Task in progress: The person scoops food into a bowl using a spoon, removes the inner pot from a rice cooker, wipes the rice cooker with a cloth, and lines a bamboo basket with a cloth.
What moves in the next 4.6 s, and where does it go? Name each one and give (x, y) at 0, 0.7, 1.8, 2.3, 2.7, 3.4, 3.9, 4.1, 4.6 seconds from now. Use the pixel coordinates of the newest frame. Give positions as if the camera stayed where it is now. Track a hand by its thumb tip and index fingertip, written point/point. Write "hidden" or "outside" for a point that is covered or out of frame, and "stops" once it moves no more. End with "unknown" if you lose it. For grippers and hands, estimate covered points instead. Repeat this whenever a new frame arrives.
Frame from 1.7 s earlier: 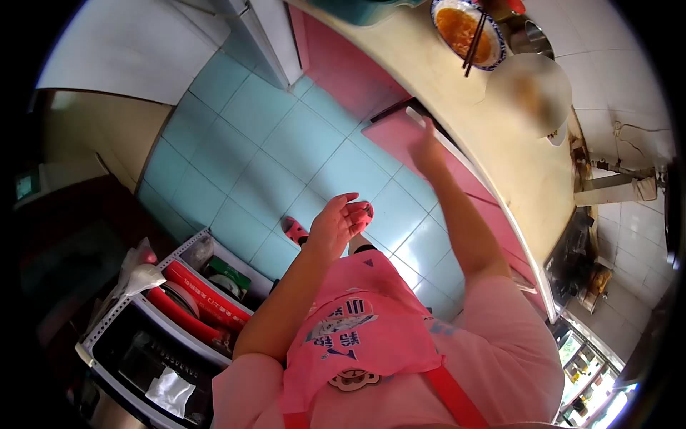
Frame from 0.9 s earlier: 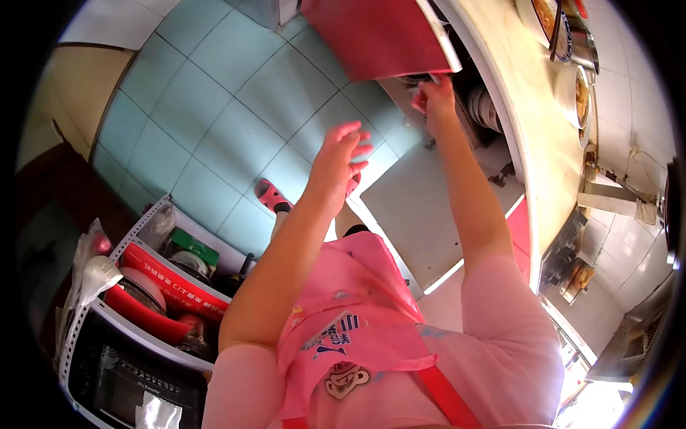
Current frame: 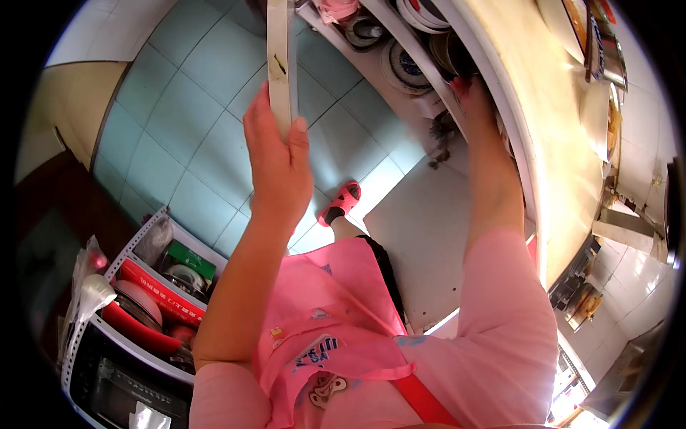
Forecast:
red cabinet door: (423, 236) (423, 236) (423, 236) (423, 236) (423, 236) (423, 236) (465, 264) (470, 278) (627, 276)
red cabinet door: (280, 59) (356, 36) stops
stainless steel bowl: (450, 54) (356, 194) (353, 165) (351, 171) (348, 171) (306, 199) outside outside outside
metal spoon: hidden hidden hidden hidden hidden (326, 228) outside outside outside
left hand: (300, 121)/(273, 85) (344, 196)/(329, 185) (344, 173)/(338, 161) (340, 179)/(333, 168) (336, 181)/(332, 170) (271, 241)/(284, 209) unknown
right hand: (472, 73)/(464, 68) (377, 202)/(372, 193) (438, 139)/(438, 143) (438, 138)/(436, 148) (437, 143)/(438, 144) (357, 297)/(356, 288) (448, 326)/(449, 317) (439, 317)/(436, 304) (470, 181)/(473, 137)

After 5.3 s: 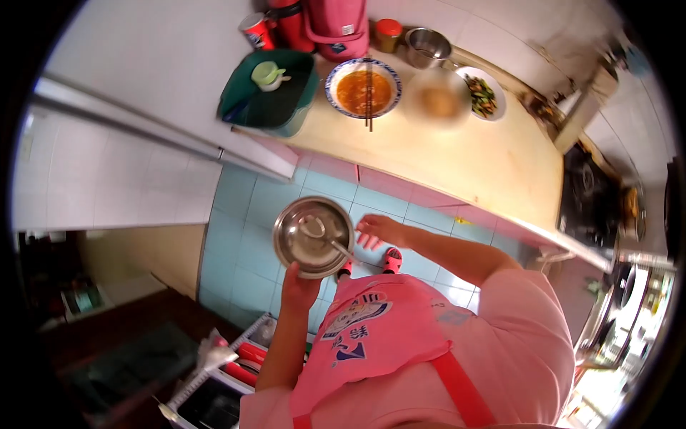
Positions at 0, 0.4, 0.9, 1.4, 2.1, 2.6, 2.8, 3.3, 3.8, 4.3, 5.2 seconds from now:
stainless steel bowl: (313, 237) (452, 259) (533, 350) (549, 381) outside outside outside (549, 399) (580, 310) (544, 279) (486, 175)
metal spoon: (327, 238) (451, 265) (537, 369) (546, 402) outside outside outside (540, 411) (587, 329) (573, 298) (532, 184)
left hand: (294, 263)/(306, 242) (432, 265)/(438, 243) (534, 349)/(531, 336) (559, 373)/(552, 372) outside outside outside (555, 396)/(553, 388) (583, 305)/(576, 299) (539, 288)/(530, 279) (471, 172)/(472, 174)
right hand: (358, 222)/(359, 229) (454, 292)/(442, 292) (525, 382)/(523, 380) (535, 409)/(534, 409) outside outside outside (530, 421)/(532, 418) (581, 346)/(584, 341) (573, 312)/(572, 308) (538, 212)/(536, 194)

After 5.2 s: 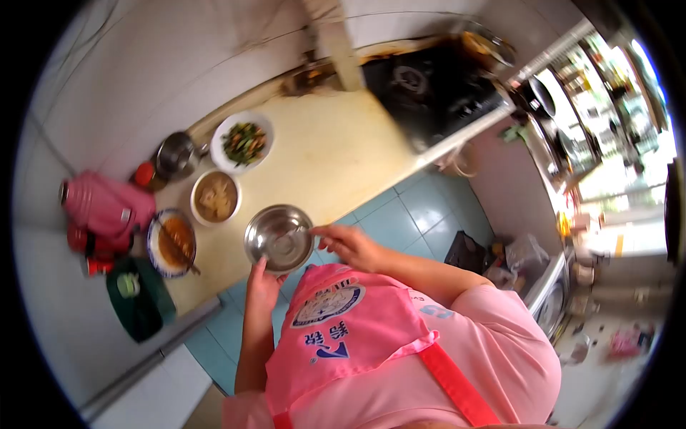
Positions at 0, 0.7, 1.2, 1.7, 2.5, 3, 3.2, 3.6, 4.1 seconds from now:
stainless steel bowl: (280, 238) (230, 275) (222, 270) (218, 265) stops
metal spoon: (300, 230) (228, 185) (208, 193) (206, 196) (224, 208) (220, 210) (215, 210) (216, 206) (225, 207)
left hand: (262, 258)/(270, 248) (226, 296)/(231, 291) (214, 289)/(220, 284) (212, 285)/(216, 279) stops
right hand: (329, 244)/(313, 230) (245, 185)/(239, 181) (228, 192)/(222, 186) (221, 194)/(216, 191) (226, 178)/(232, 188) (223, 177)/(227, 187) (219, 179)/(224, 188) (220, 196)/(225, 197) (233, 196)/(231, 198)

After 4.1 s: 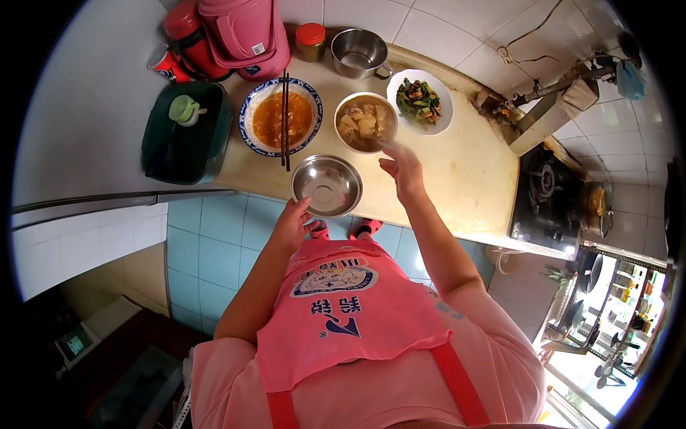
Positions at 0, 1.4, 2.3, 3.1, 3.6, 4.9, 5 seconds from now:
stainless steel bowl: (327, 186) (339, 167) (324, 183) (322, 183) (323, 181) (338, 173) (335, 175)
metal spoon: (381, 145) (367, 179) (382, 120) (376, 132) (377, 132) (378, 165) (392, 140)
left hand: (306, 198)/(309, 195) (314, 182)/(318, 175) (304, 198)/(305, 186) (301, 199)/(303, 187) (302, 198)/(304, 188) (317, 190)/(317, 170) (315, 193)/(315, 173)
right hand: (401, 147)/(392, 143) (385, 190)/(380, 179) (404, 122)/(399, 118) (397, 131)/(386, 132) (401, 133)/(391, 133) (400, 183)/(393, 172) (418, 158)/(409, 150)

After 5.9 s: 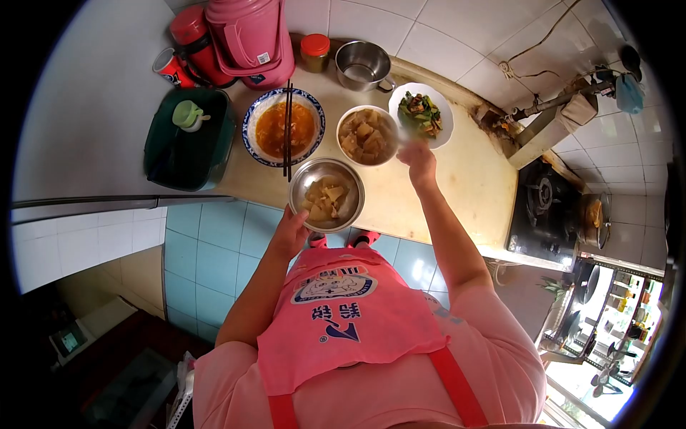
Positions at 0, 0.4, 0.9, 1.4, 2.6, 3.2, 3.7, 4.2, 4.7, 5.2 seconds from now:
stainless steel bowl: (327, 195) (326, 194) (327, 191) (328, 189) (342, 175) (325, 195) stops
metal spoon: (394, 143) (393, 143) (391, 137) (397, 138) (361, 174) (380, 126) (379, 133) stops
left hand: (304, 212)/(305, 193) (304, 211)/(305, 192) (304, 209)/(304, 187) (306, 207)/(307, 186) (319, 189)/(319, 175) (304, 211)/(305, 190) stops
right hand: (415, 143)/(404, 143) (410, 138)/(400, 140) (409, 136)/(401, 136) (418, 134)/(408, 136) (389, 196)/(381, 187) (403, 125)/(396, 122) (398, 124)/(390, 129) (391, 123)/(387, 129) (391, 124)/(387, 130) (399, 124)/(391, 127)

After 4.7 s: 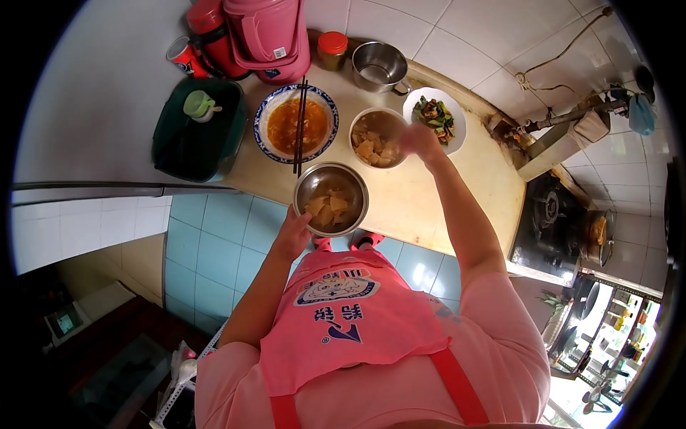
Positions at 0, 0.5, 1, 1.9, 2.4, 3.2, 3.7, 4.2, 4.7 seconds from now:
stainless steel bowl: (331, 199) (332, 198) (333, 196) (348, 184) (359, 176) (336, 203) stops
metal spoon: (390, 135) (392, 138) (399, 143) (404, 141) (399, 163) (417, 151) (387, 149) (395, 153) (394, 154)
left hand: (307, 214)/(309, 194) (309, 212)/(312, 192) (311, 211)/(312, 191) (322, 196)/(328, 180) (332, 186)/(335, 167) (310, 212)/(314, 194) (302, 218)/(306, 197) unknown
right hand: (405, 128)/(400, 134) (413, 129)/(405, 131) (422, 131)/(411, 134) (442, 139)/(431, 141) (424, 182)/(416, 177) (440, 164)/(432, 160) (409, 158)/(403, 155) (417, 150)/(407, 151) (416, 148)/(405, 151)

